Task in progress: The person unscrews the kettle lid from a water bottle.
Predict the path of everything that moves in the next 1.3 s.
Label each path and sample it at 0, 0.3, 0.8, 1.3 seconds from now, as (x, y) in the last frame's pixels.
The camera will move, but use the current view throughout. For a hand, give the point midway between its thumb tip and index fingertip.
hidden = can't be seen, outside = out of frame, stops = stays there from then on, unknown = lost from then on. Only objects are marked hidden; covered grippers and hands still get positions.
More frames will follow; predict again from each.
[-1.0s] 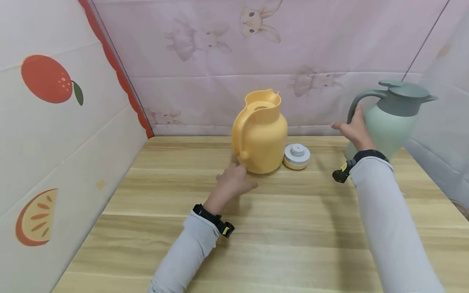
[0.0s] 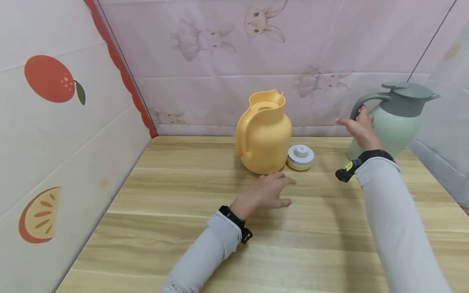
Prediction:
right hand: (347, 110) (349, 112) (358, 114) (360, 118)

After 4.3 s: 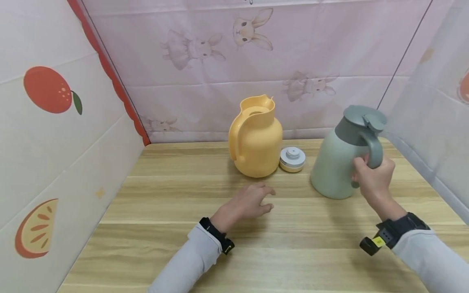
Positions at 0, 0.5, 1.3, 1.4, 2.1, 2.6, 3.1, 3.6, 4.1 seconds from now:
green thermos kettle: (341, 158) (328, 165) (311, 174) (309, 175) (292, 186) (283, 189) (273, 192) stops
gray-green kettle lid with white stopper: (364, 116) (347, 123) (326, 132) (324, 133) (302, 143) (289, 146) (278, 149) stops
left hand: (270, 199) (265, 197) (251, 200) (249, 201) (231, 210) (219, 211) (218, 212) (219, 212) (228, 189)
right hand: (357, 163) (348, 173) (335, 184) (334, 185) (319, 196) (313, 194) (303, 195) (307, 192) (308, 192)

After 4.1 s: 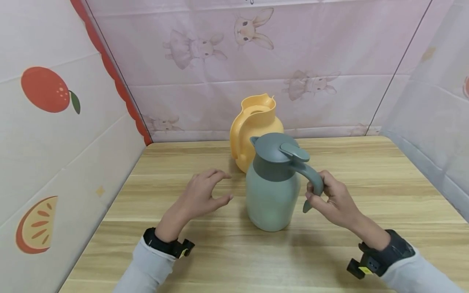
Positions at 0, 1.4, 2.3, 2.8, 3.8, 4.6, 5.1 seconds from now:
left hand: (229, 187) (270, 156) (287, 150) (287, 149) (289, 138) (283, 128) (281, 126)

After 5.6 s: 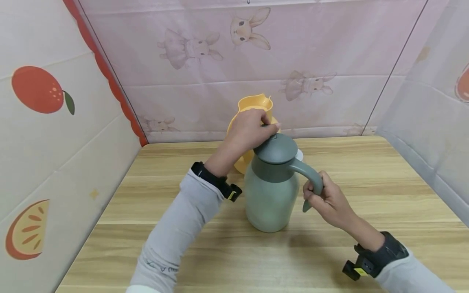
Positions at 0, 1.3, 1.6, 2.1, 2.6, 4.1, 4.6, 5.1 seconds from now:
gray-green kettle lid with white stopper: (276, 148) (275, 149) (275, 148) (275, 149) (277, 149) (279, 153) (282, 155) (283, 155)
left hand: (270, 128) (251, 158) (254, 162) (261, 165) (273, 166) (283, 167) (292, 162) (289, 162)

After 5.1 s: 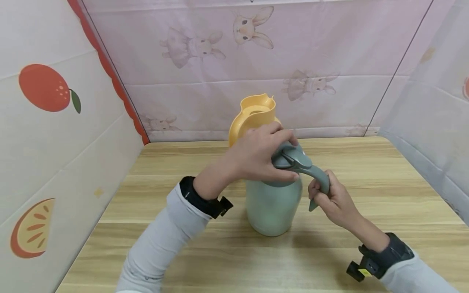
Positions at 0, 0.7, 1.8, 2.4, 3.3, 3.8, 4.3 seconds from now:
gray-green kettle lid with white stopper: (286, 155) (286, 152) (290, 147) (289, 145) (268, 141) (244, 147) (225, 158)
left hand: (292, 162) (292, 157) (290, 153) (287, 152) (273, 143) (250, 148) (232, 160)

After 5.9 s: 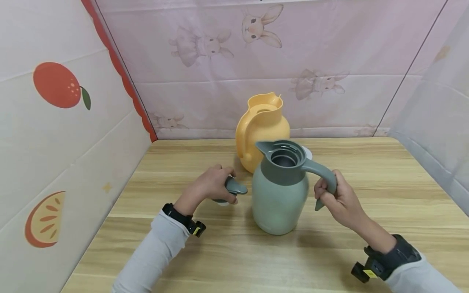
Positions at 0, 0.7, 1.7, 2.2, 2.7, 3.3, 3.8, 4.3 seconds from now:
gray-green kettle lid with white stopper: (230, 188) (230, 195) (231, 200) (229, 201) (231, 206) (230, 205) (230, 209) (229, 213)
left hand: (232, 189) (234, 197) (228, 200) (223, 200) (225, 204) (221, 204) (220, 207) (221, 211)

